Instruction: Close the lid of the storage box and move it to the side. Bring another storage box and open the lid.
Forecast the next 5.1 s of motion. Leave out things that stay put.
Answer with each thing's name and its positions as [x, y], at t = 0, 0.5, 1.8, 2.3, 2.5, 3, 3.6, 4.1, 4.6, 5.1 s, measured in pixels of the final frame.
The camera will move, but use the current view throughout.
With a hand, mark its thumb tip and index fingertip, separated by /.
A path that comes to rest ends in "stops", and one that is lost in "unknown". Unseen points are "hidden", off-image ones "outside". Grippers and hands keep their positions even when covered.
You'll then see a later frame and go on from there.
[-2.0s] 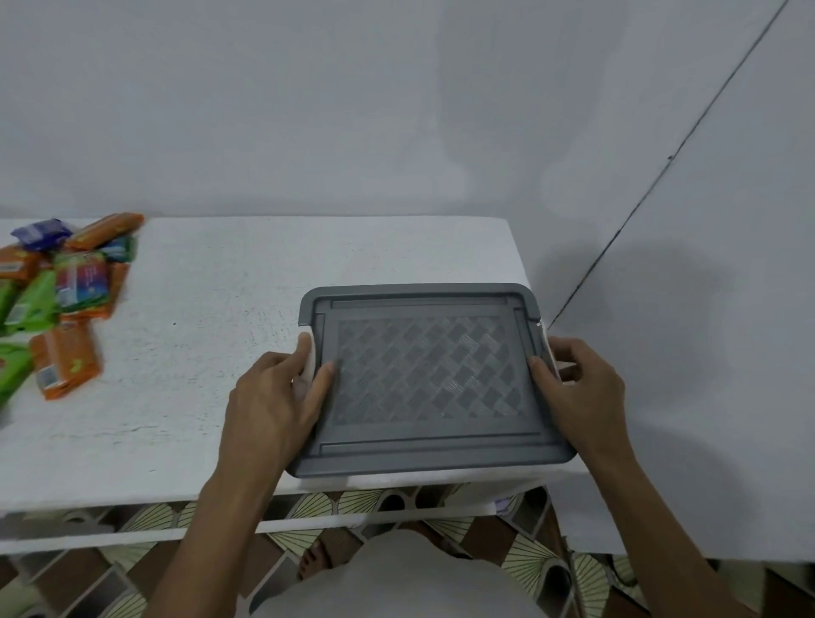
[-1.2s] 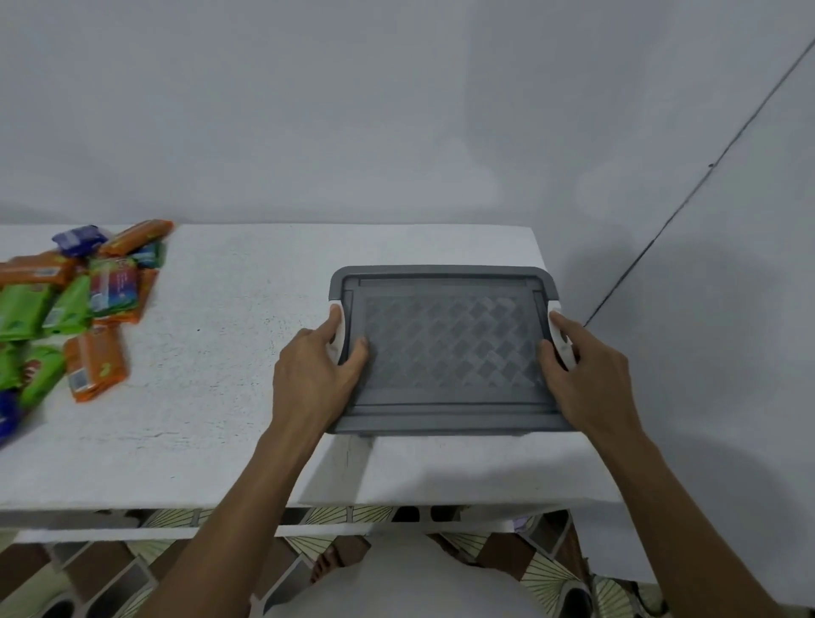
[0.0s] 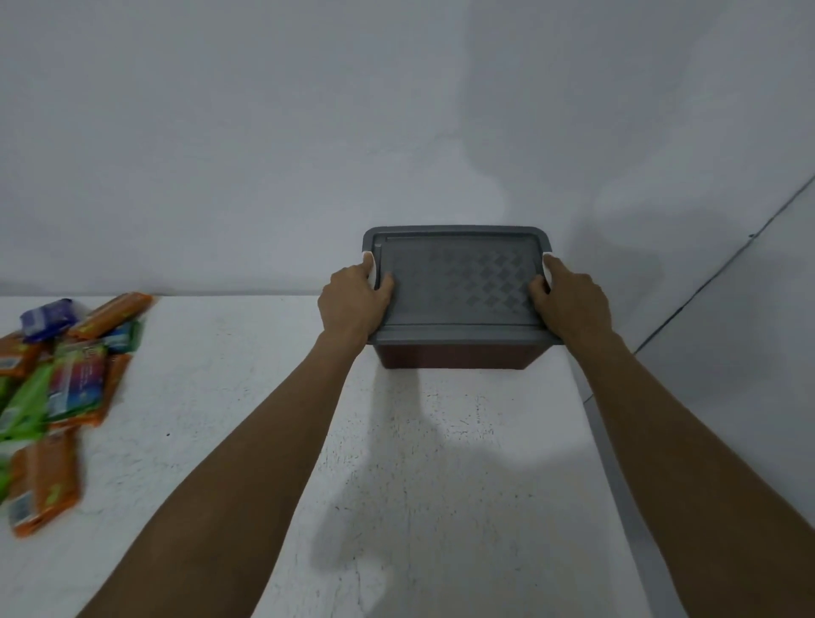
brown storage box with white latches: hidden hidden outside outside outside outside outside outside [59, 368] [90, 399]
grey plastic lid: hidden hidden outside outside outside outside outside [0, 271] [139, 311] [168, 347]
left hand: [389, 268]/[367, 256] [326, 293]/[302, 296] outside outside outside outside outside outside [23, 355]/outside [32, 373]/[31, 328]
right hand: [541, 276]/[549, 256] [450, 286]/[468, 284] outside outside outside outside [0, 255]/[21, 274] [128, 225]/[153, 259] [222, 306]/[267, 257] [245, 292]/[317, 222]

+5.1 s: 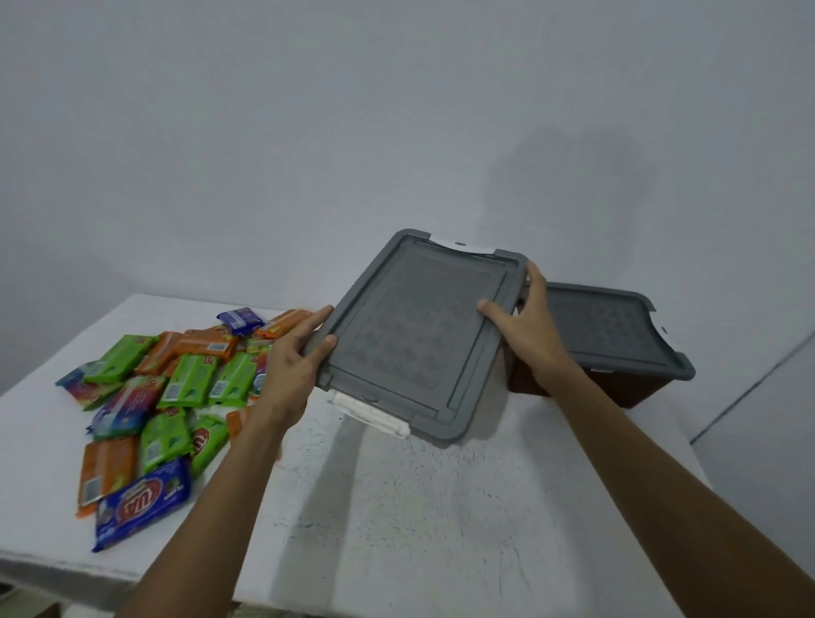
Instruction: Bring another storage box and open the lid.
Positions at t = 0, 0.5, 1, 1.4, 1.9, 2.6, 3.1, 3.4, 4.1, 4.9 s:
brown storage box with white latches: [418, 344] [462, 438] [493, 504] [495, 510] stops
grey plastic lid: [418, 331] [456, 423] [483, 492] [481, 501] [478, 500] [486, 500] [517, 388] [492, 396] [507, 329] [501, 369]
left hand: [333, 335]/[331, 307] [367, 375]/[376, 351] [429, 408]/[422, 402] [381, 428]/[398, 458] [376, 435]/[405, 458] [393, 466]/[383, 443] [371, 377]/[386, 361] [369, 368]/[389, 364] [428, 339]/[441, 289] [444, 360]/[438, 328]
right hand: [481, 299]/[526, 261] [519, 378]/[517, 335] [581, 478]/[586, 438] [603, 484]/[614, 449] [634, 498]/[622, 483] [614, 502]/[611, 478] [685, 430]/[678, 418] [651, 416]/[635, 407] [611, 364]/[609, 319] [582, 393]/[587, 359]

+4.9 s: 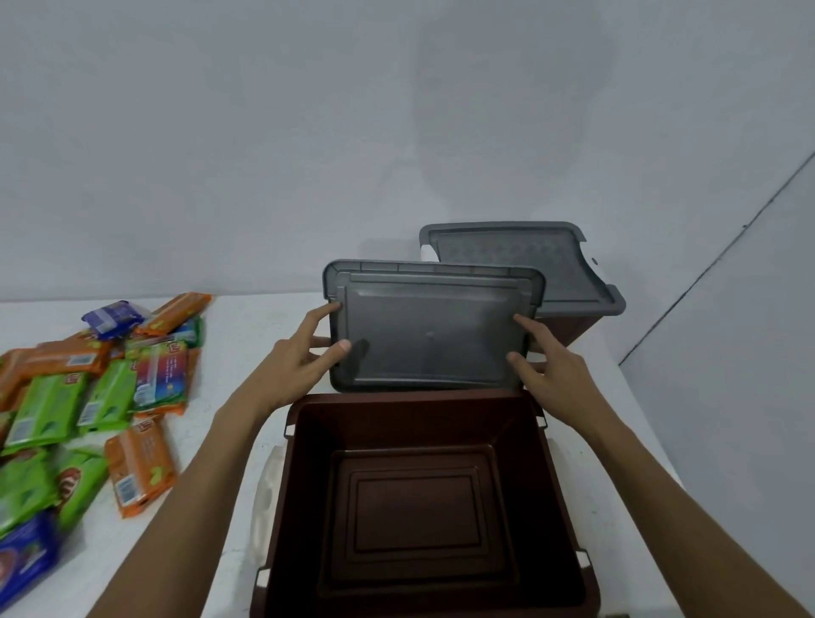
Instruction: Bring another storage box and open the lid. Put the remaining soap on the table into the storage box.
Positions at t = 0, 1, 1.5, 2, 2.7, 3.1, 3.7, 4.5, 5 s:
brown storage box with white latches: [422, 507] [423, 519] [426, 531] [420, 516] stops
grey plastic lid: [432, 327] [451, 321] stops
orange soap packet: [140, 465] [140, 465] [140, 465] [122, 470] [131, 437] [206, 415] [381, 460] [366, 486] [365, 486]
blue soap packet: [23, 558] [23, 558] [23, 558] [32, 549] [38, 550] [66, 515] [247, 422] [305, 426] [379, 438]
left hand: [349, 341]/[342, 301] [305, 419]/[318, 399] [243, 428]/[250, 409] [57, 564]/[21, 520] [37, 568]/[5, 511] [61, 518]/[42, 445] [206, 405]/[214, 382] [268, 435]/[258, 400] [308, 441]/[314, 406]
right hand: [511, 351]/[514, 312] [497, 424]/[499, 391] [418, 402]/[422, 372] [112, 474]/[125, 436] [115, 427]/[127, 419] [214, 414]/[191, 389] [394, 448]/[381, 428] [387, 465]/[382, 443] [423, 445]/[409, 409]

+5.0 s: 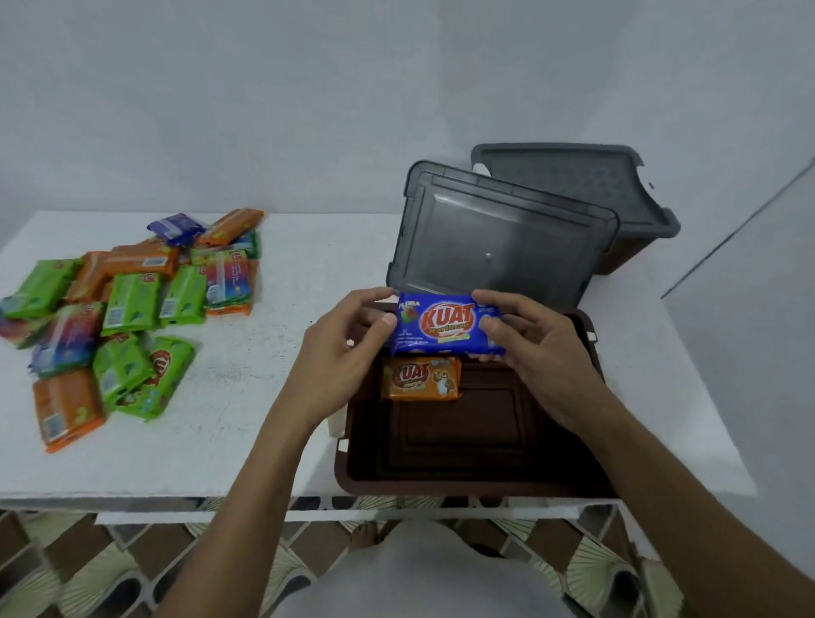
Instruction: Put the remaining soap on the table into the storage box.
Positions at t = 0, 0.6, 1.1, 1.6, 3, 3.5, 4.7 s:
blue soap packet: [446, 324] [492, 371] [487, 379] [486, 387] stops
rainbow soap packet: [228, 278] [228, 278] [228, 278] [228, 278] [292, 244] [424, 313] [415, 367]
green soap packet: [122, 366] [122, 366] [122, 366] [122, 366] [150, 322] [330, 288] [367, 303]
left hand: [391, 313]/[390, 289] [365, 341]/[371, 320] [362, 344]/[371, 324] [244, 341]/[240, 319] [170, 340]/[136, 313] [321, 317]/[311, 279] [359, 334]/[355, 287]
right hand: [493, 323]/[478, 295] [508, 367]/[503, 339] [496, 382]/[500, 351] [331, 265]/[330, 251] [296, 241]/[295, 218] [443, 309]/[434, 283] [442, 308]/[435, 290]

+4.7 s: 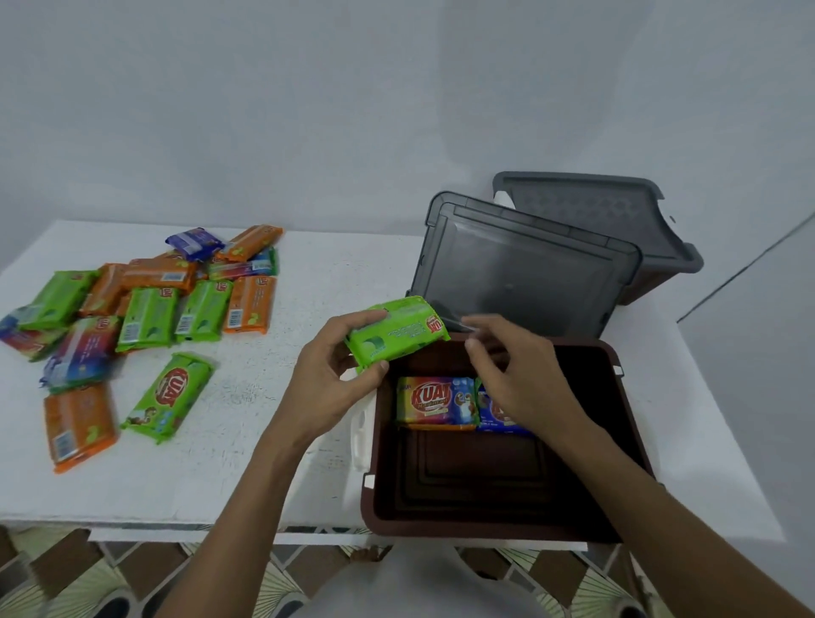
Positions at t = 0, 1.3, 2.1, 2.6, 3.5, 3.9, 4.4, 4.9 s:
green soap packet: [396, 333] [525, 394] [508, 405] stops
green soap packet: [168, 396] [168, 396] [168, 396] [168, 396] [175, 405] [207, 380] [318, 363] [463, 373]
orange soap packet: [80, 426] [80, 426] [80, 426] [80, 426] [73, 421] [83, 410] [226, 350] [383, 356]
left hand: [387, 365]/[384, 316] [402, 364]/[406, 333] [398, 365]/[402, 336] [205, 400]/[197, 377] [114, 435]/[50, 423] [119, 415]/[36, 382] [246, 363]/[217, 305] [401, 369]/[403, 319]
right hand: [471, 340]/[463, 321] [539, 383]/[520, 369] [524, 395]/[520, 376] [293, 342]/[293, 321] [180, 433]/[166, 385] [165, 391]/[169, 331] [333, 344]/[320, 312] [487, 365]/[478, 348]

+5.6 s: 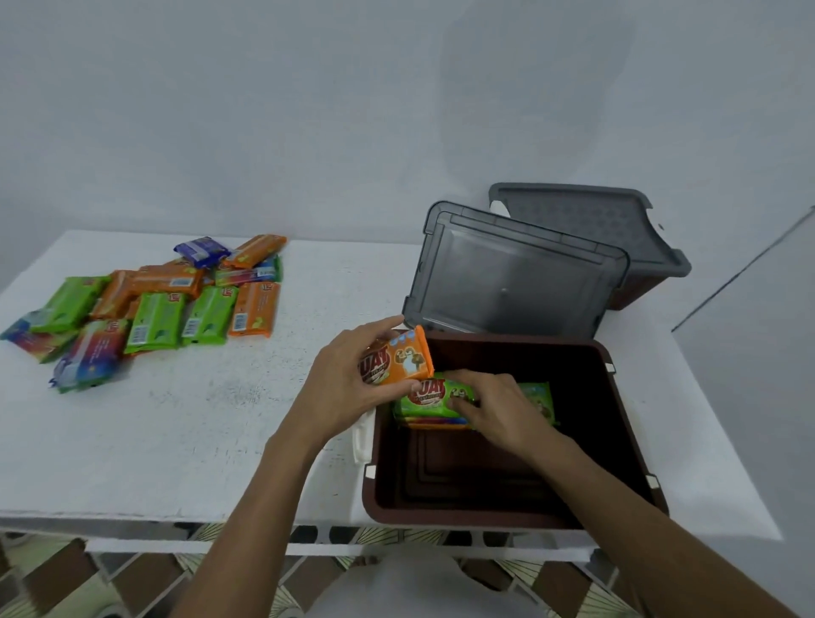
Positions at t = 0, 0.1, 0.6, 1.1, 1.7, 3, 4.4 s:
orange soap packet: [395, 359] [399, 361] [428, 361] [526, 376] [506, 398] [501, 388] [501, 388]
orange soap packet: [255, 308] [255, 308] [255, 308] [255, 308] [255, 308] [250, 306] [397, 300]
green soap packet: [210, 315] [210, 315] [210, 315] [210, 315] [210, 315] [212, 311] [281, 308]
left hand: [419, 385]/[399, 317] [423, 389]/[403, 316] [448, 396]/[434, 303] [399, 359]/[400, 329] [391, 361]/[397, 336] [228, 337]/[207, 320] [292, 324]/[275, 276]
right hand: [446, 400]/[441, 371] [451, 393]/[446, 370] [440, 363]/[438, 326] [555, 368]/[540, 341] [531, 401]/[528, 371] [240, 315]/[236, 302] [402, 289]/[393, 270]

